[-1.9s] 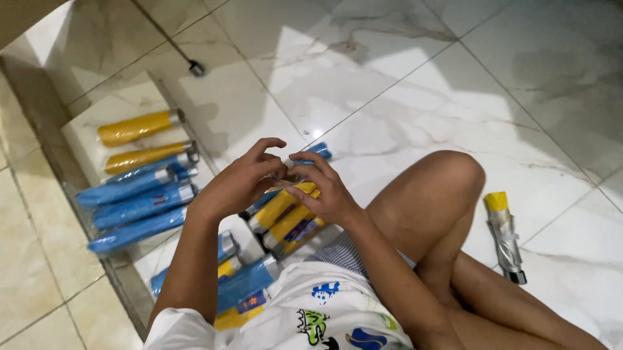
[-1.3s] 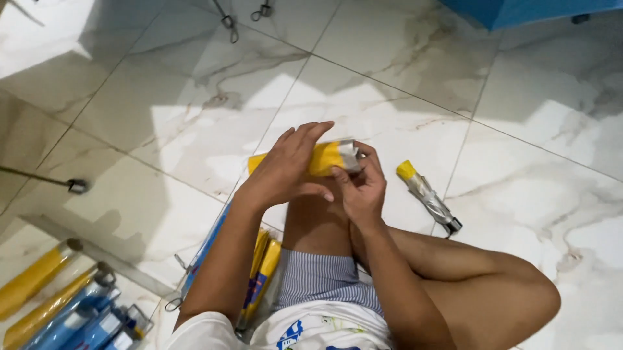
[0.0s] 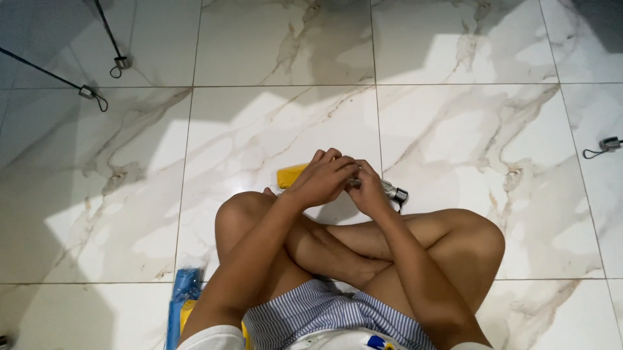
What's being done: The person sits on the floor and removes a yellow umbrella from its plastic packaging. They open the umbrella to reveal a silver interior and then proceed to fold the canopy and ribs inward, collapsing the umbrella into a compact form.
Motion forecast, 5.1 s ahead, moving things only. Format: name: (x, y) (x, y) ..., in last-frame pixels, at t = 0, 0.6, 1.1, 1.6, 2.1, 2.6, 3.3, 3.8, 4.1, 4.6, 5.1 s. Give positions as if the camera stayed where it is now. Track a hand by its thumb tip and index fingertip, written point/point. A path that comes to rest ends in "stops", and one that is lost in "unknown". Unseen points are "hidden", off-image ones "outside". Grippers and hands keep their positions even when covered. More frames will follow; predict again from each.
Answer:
yellow umbrella sleeve in clear plastic: (308, 174) (301, 170) (311, 160) (292, 151) (327, 126) (333, 128) (322, 129) (326, 136) (312, 150) (313, 153) (309, 141)
folded yellow and silver umbrella: (384, 187) (384, 187) (368, 178) (368, 153) (376, 166) (367, 180) (364, 178) (363, 183) (363, 185) (369, 185) (363, 186)
left hand: (347, 180)/(356, 171) (328, 167)/(341, 163) (338, 162)/(342, 158) (324, 160)/(329, 151) (324, 150)/(325, 145) (333, 162)/(340, 151) (334, 160)/(342, 152) (328, 177)/(345, 132) (327, 168)/(340, 143) (322, 166)/(331, 146) (339, 159)/(331, 148)
right hand: (344, 180)/(344, 178) (345, 176)/(345, 158) (356, 183)/(361, 162) (366, 163)/(366, 135) (365, 161)/(365, 136) (352, 174)/(340, 151) (340, 182)/(345, 153) (339, 191)/(340, 166) (340, 194)/(341, 164) (347, 192)/(353, 164) (340, 192)/(344, 155)

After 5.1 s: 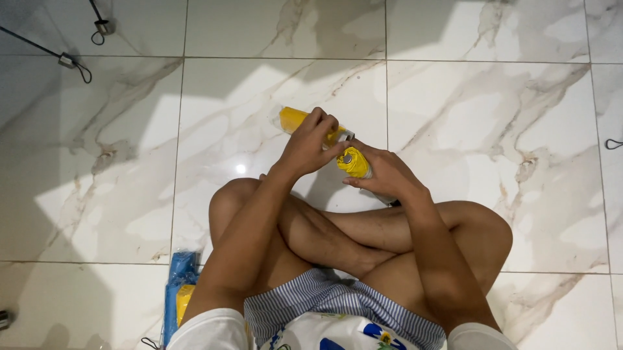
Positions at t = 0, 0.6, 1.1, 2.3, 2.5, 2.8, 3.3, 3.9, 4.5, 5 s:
yellow umbrella sleeve in clear plastic: (311, 125) (312, 118) (316, 108) (307, 110) (307, 110) (305, 113) (292, 127) (299, 117) (312, 102) (317, 105)
folded yellow and silver umbrella: (369, 177) (364, 177) (364, 179) (376, 168) (371, 166) (378, 160) (378, 167) (374, 172) stops
left hand: (344, 146)/(335, 133) (333, 145)/(345, 143) (341, 140)/(339, 134) (336, 143)/(344, 131) (336, 145)/(345, 130) (331, 148)/(343, 131) (331, 142)/(340, 126) (331, 145)/(335, 133) (334, 144)/(339, 138) (331, 149)/(337, 142)
right hand: (344, 183)/(350, 142) (341, 181)/(351, 139) (340, 182)/(350, 139) (362, 159)/(370, 138) (355, 151)/(359, 139) (351, 144)/(349, 128) (351, 166)/(344, 135) (346, 172)/(344, 143) (346, 161)/(347, 139) (348, 162)/(350, 140)

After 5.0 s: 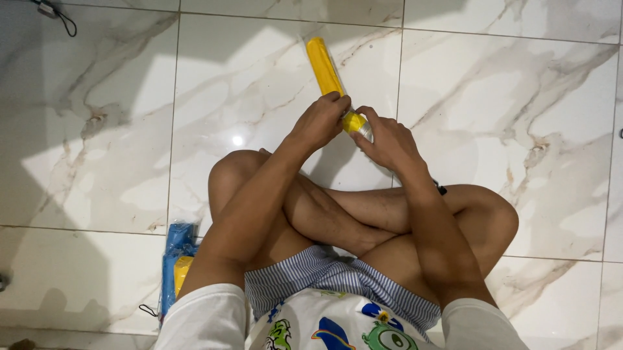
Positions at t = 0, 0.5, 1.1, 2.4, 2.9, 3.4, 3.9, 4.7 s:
yellow umbrella sleeve in clear plastic: (326, 73) (318, 71) (353, 47) (316, 45) (280, 30) (258, 25) (247, 16) (239, 22)
folded yellow and silver umbrella: (384, 150) (381, 147) (378, 142) (362, 135) (345, 115) (341, 109) (334, 105) (329, 100)
left hand: (338, 123)/(345, 116) (346, 126)/(355, 112) (343, 111)/(345, 105) (358, 90)/(340, 80) (335, 70)/(320, 61) (319, 60)/(306, 54) (313, 57)/(298, 51) (306, 55)/(292, 49)
right hand: (357, 138)/(359, 114) (356, 134)/(362, 114) (355, 121)/(374, 108) (348, 143)/(374, 105) (365, 146)/(359, 138) (372, 134)/(366, 132) (366, 129)/(357, 127) (354, 137)/(370, 122)

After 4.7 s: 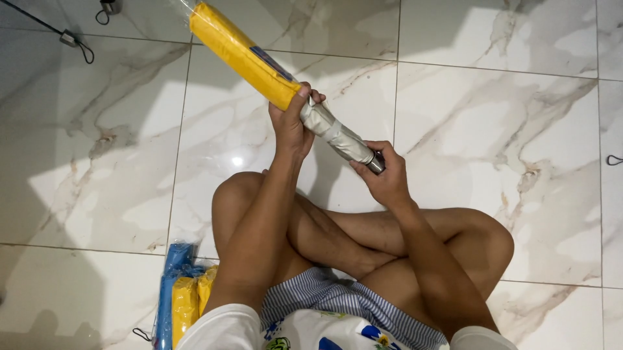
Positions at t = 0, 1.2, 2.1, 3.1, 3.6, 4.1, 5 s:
yellow umbrella sleeve in clear plastic: (248, 58) (258, 61) (280, 66) (323, 81) (317, 81) (337, 75) (307, 95)
folded yellow and silver umbrella: (329, 128) (328, 126) (330, 129) (332, 100) (323, 91) (340, 85) (310, 100)
left hand: (308, 88)/(295, 82) (325, 99)/(308, 87) (338, 107)/(322, 94) (370, 133)/(353, 119) (370, 138)/(354, 122) (317, 113)/(328, 85) (332, 106)/(337, 98)
right hand: (353, 163)/(368, 149) (350, 166)/(373, 133) (355, 156)/(354, 139) (380, 145)/(376, 139) (361, 157)/(364, 149) (370, 156)/(373, 147) (355, 157)/(366, 142)

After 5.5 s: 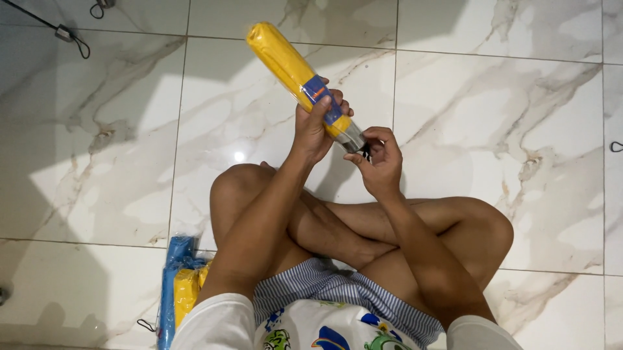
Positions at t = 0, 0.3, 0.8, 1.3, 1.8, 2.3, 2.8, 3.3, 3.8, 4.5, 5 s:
yellow umbrella sleeve in clear plastic: (303, 85) (306, 83) (355, 115) (338, 133) (161, 228) (131, 332) (144, 342) outside outside outside outside
folded yellow and silver umbrella: (307, 89) (309, 88) (353, 122) (333, 141) (158, 238) (131, 338) (145, 347) outside outside outside outside
left hand: (331, 96)/(330, 84) (334, 92)/(329, 91) (369, 129)/(365, 130) (350, 151)/(339, 126) (197, 233)/(189, 195) (160, 332)/(147, 312) (181, 343)/(161, 327) (164, 338)/(144, 321) (151, 340)/(138, 322) outside outside
right hand: (347, 152)/(366, 136) (343, 155)/(363, 124) (368, 122)/(390, 97) (341, 119)/(374, 83) (184, 195)/(190, 145) (151, 293)/(146, 259) (161, 330)/(146, 302) (153, 333)/(144, 300) (139, 333)/(129, 301) outside outside

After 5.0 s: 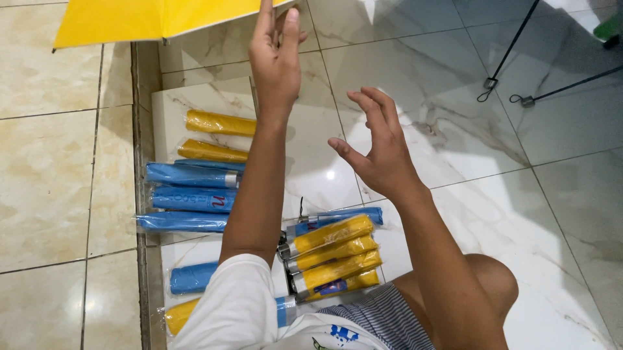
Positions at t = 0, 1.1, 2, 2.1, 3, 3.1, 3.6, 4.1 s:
open yellow umbrella: (161, 17) (277, 71) outside outside outside outside outside outside
left hand: (292, 15)/outside (300, 131)/(291, 135) outside outside outside outside outside outside
right hand: (332, 141)/(349, 96) (458, 105)/(502, 85) outside outside outside outside (519, 317)/(539, 325) (522, 285)/(535, 297)

